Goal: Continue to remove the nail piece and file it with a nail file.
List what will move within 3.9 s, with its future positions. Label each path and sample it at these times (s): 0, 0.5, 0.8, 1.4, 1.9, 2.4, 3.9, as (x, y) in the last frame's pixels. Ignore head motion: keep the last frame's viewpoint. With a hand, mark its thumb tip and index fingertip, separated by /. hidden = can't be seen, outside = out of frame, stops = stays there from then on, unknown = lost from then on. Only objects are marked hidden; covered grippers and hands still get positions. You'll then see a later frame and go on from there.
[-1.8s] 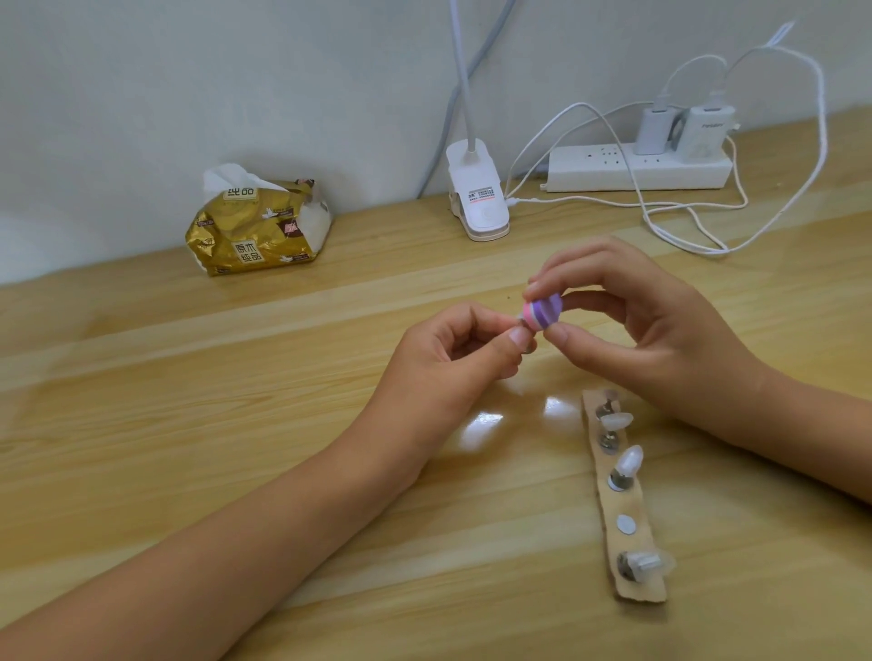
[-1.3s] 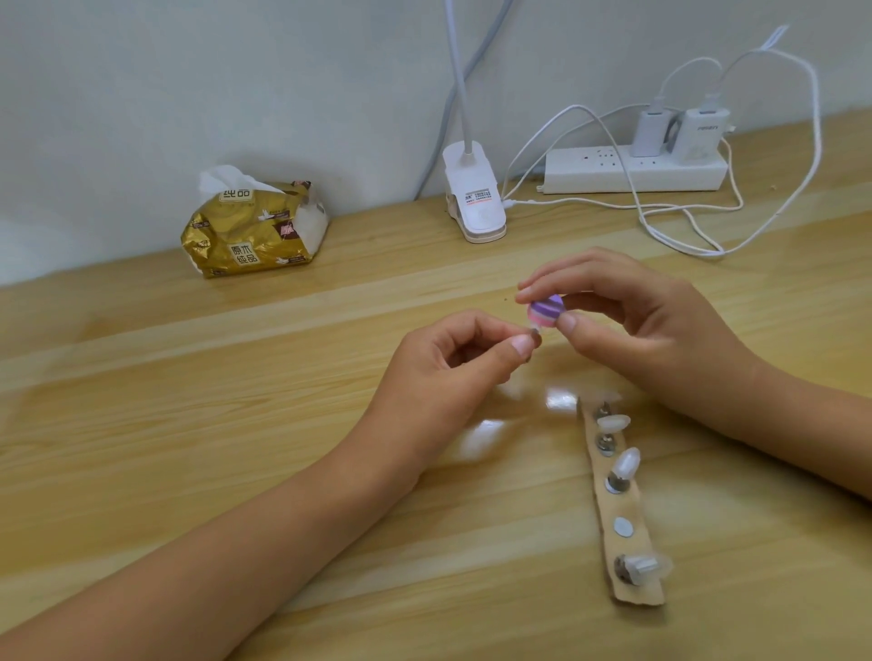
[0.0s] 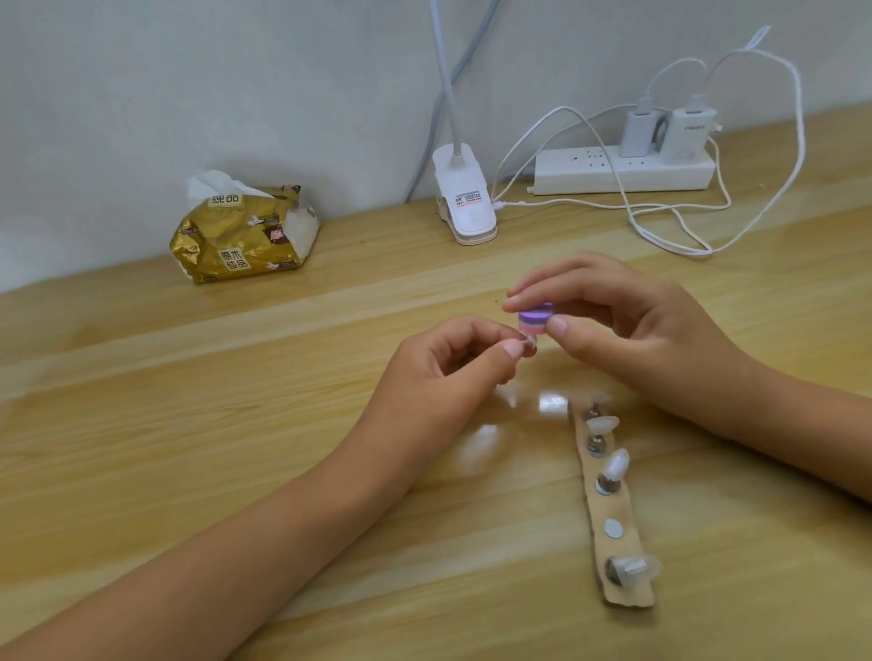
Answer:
pink and purple nail buffer: (535, 320) (533, 333) (532, 343) (529, 327) (522, 345) (533, 308) (559, 266)
left hand: (521, 345)/(538, 356) (523, 344)/(531, 355) (519, 341)/(530, 352) (517, 336)/(526, 349) (524, 340)/(532, 360) (543, 321)/(530, 329) (555, 369)/(541, 355)
right hand: (548, 330)/(515, 311) (540, 333)/(508, 319) (541, 334)/(507, 324) (538, 330)/(506, 314) (537, 343)/(497, 329) (535, 304)/(511, 278) (553, 280)/(543, 252)

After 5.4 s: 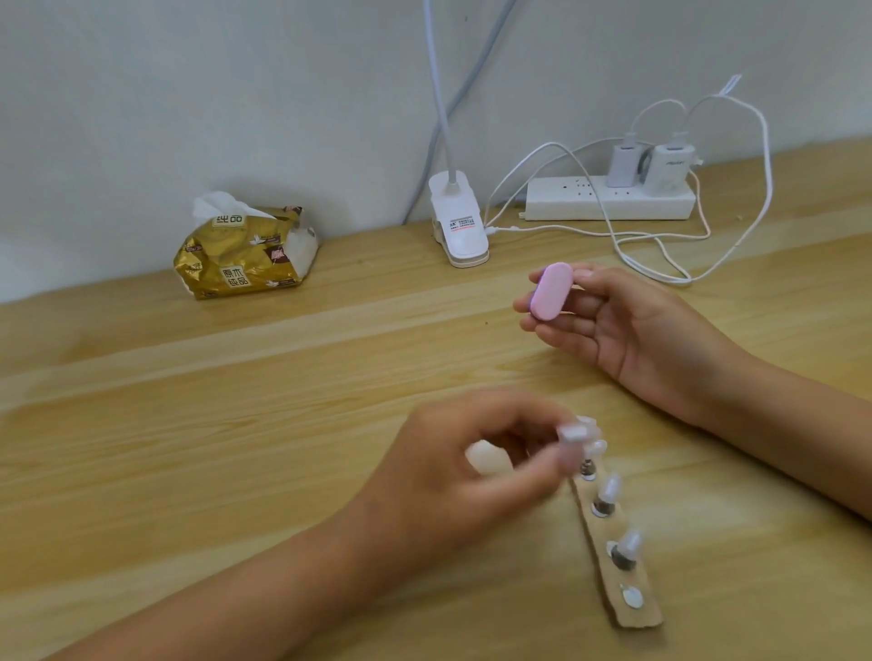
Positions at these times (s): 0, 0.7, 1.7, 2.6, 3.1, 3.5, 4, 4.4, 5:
pink and purple nail buffer: (550, 292) (511, 346) (517, 352) (525, 336) (527, 330) (523, 339) (530, 330) (528, 335) (516, 358)
clear nail tip on metal stand: (576, 436) hidden hidden (507, 350) (507, 353) (508, 353) (507, 348) (507, 353) (498, 353)
left hand: (578, 451)/(586, 448) (502, 364)/(510, 370) (510, 366)/(510, 370) (505, 365)/(497, 365) (502, 366)/(498, 368) (502, 364)/(503, 365) (503, 362)/(502, 365) (506, 363)/(502, 366) (499, 361)/(499, 365)
right hand: (568, 273)/(532, 278) (519, 357)/(487, 327) (514, 359)/(493, 326) (533, 331)/(521, 311) (541, 332)/(525, 316) (536, 331)/(518, 319) (535, 332)/(527, 314) (536, 335)/(532, 320) (525, 344)/(518, 331)

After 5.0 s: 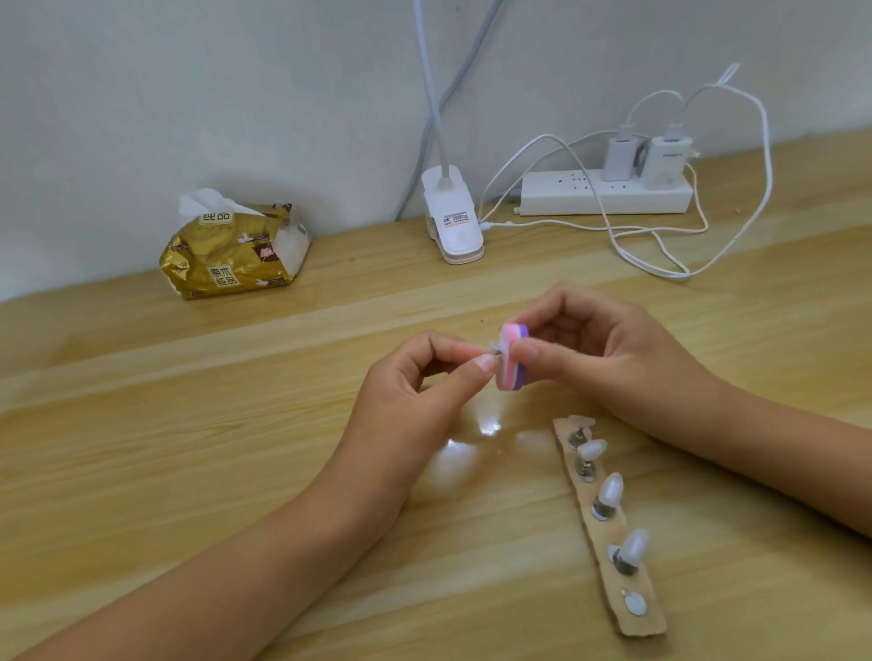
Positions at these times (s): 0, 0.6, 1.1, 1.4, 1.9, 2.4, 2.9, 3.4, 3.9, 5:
pink and purple nail buffer: (512, 357) (513, 345) (515, 351) (522, 327) (524, 340) (511, 370) (516, 337) (517, 329) (507, 338) (520, 334)
clear nail tip on metal stand: (495, 352) (496, 346) (499, 348) (500, 346) (504, 354) (494, 358) (499, 345) (513, 356) (502, 354) (506, 355)
left hand: (495, 360)/(495, 364) (500, 362)/(496, 363) (501, 360)/(499, 361) (500, 359)/(503, 361) (502, 370)/(496, 374) (491, 369)/(486, 371) (497, 358)/(499, 358) (506, 368)/(513, 374) (496, 363)/(499, 370) (502, 366)/(508, 368)
right hand: (522, 342)/(514, 328) (525, 340)/(516, 326) (526, 334)/(520, 323) (536, 326)/(527, 314) (527, 336)/(517, 316) (516, 360)/(508, 346) (523, 333)/(511, 315) (530, 334)/(497, 304) (516, 344)/(491, 312) (530, 333)/(506, 312)

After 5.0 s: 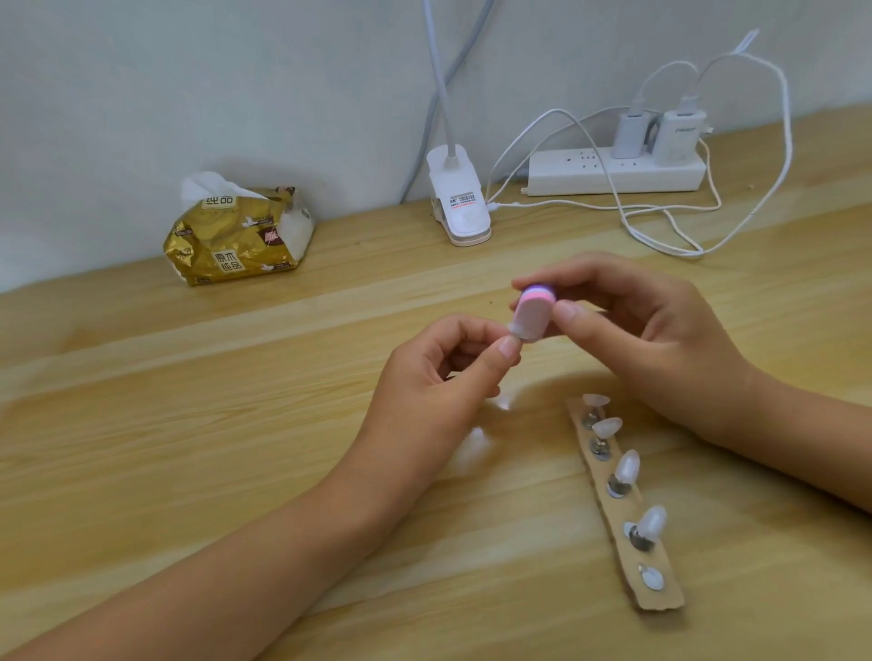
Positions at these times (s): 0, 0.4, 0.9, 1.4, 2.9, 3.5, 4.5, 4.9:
pink and purple nail buffer: (533, 312) (530, 315) (528, 315) (521, 321) (533, 306) (533, 295) (538, 288) (518, 323)
clear nail tip on metal stand: (518, 334) (515, 338) (515, 336) (514, 334) (505, 326) stops
left hand: (514, 345)/(521, 347) (515, 347)/(519, 353) (515, 346)/(515, 354) (511, 346)/(513, 349) (501, 338)/(508, 339) (498, 332)/(507, 327) (503, 334)/(508, 333) (513, 337)/(513, 337)
right hand: (543, 311)/(518, 290) (546, 312)/(517, 290) (547, 316)/(515, 296) (535, 319)/(511, 297) (533, 310)/(523, 287) (541, 300)/(528, 270) (541, 297)/(524, 280) (531, 324)/(503, 304)

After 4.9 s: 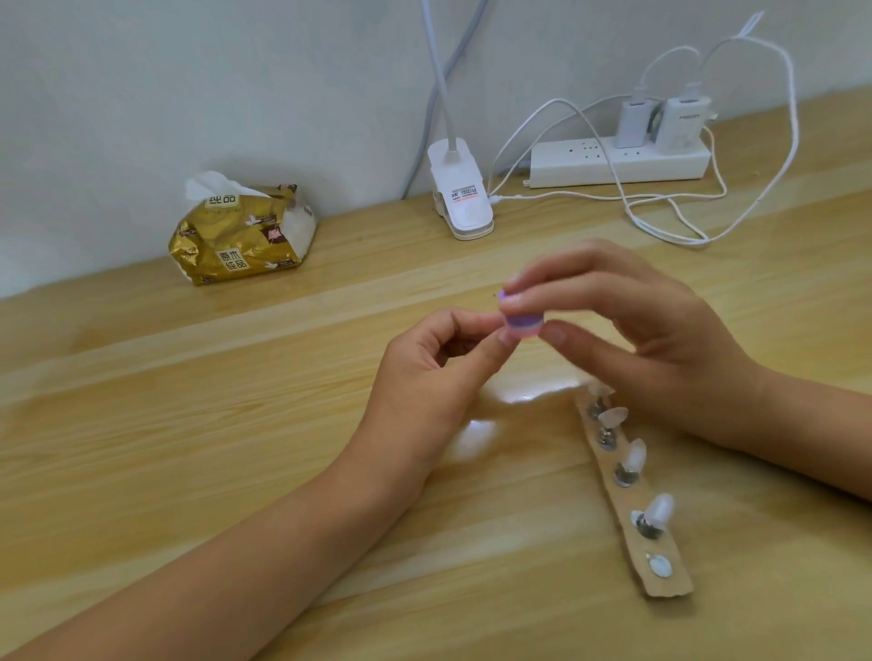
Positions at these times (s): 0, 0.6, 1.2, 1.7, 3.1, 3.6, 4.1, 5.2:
pink and purple nail buffer: (522, 315) (528, 288) (528, 317) (534, 313) (540, 327) (533, 328) (528, 301) (536, 299)
clear nail tip on metal stand: (508, 313) (506, 312) (516, 318) (510, 319) (520, 320) (513, 316) (520, 319) (524, 327)
left hand: (517, 329)/(517, 329) (510, 324)/(511, 321) (514, 335)/(517, 327) (516, 335)/(511, 334) (523, 332)/(524, 334) (523, 328)/(518, 329) (520, 331)/(525, 333) (515, 337)/(510, 345)
right hand: (534, 316)/(506, 296) (537, 297)/(511, 282) (535, 310)/(524, 287) (542, 303)/(541, 273) (548, 299)/(550, 285) (536, 307)/(547, 290) (552, 291)/(520, 259) (561, 282)/(525, 257)

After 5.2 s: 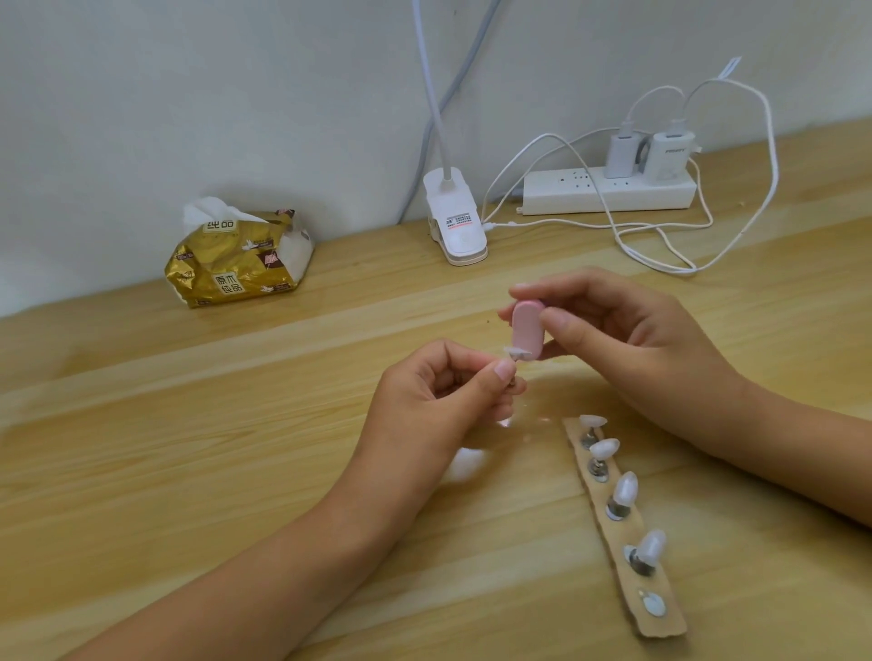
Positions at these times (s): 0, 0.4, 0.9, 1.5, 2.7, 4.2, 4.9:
pink and purple nail buffer: (527, 330) (539, 308) (516, 341) (521, 350) (518, 344) (522, 351) (534, 318)
clear nail tip on metal stand: (516, 357) (511, 354) hidden hidden (527, 358) hidden (508, 341)
left hand: (507, 367)/(503, 375) (505, 364)/(517, 354) (511, 363)/(511, 365) (512, 362)/(507, 370) (530, 376)/(505, 377) (517, 365)/(520, 375) (516, 361)/(511, 358)
right hand: (552, 314)/(517, 289) (539, 328)/(522, 292) (522, 361)/(498, 335) (517, 354)/(496, 342) (536, 325)/(512, 340) (516, 362)/(489, 325) (530, 339)/(518, 294)

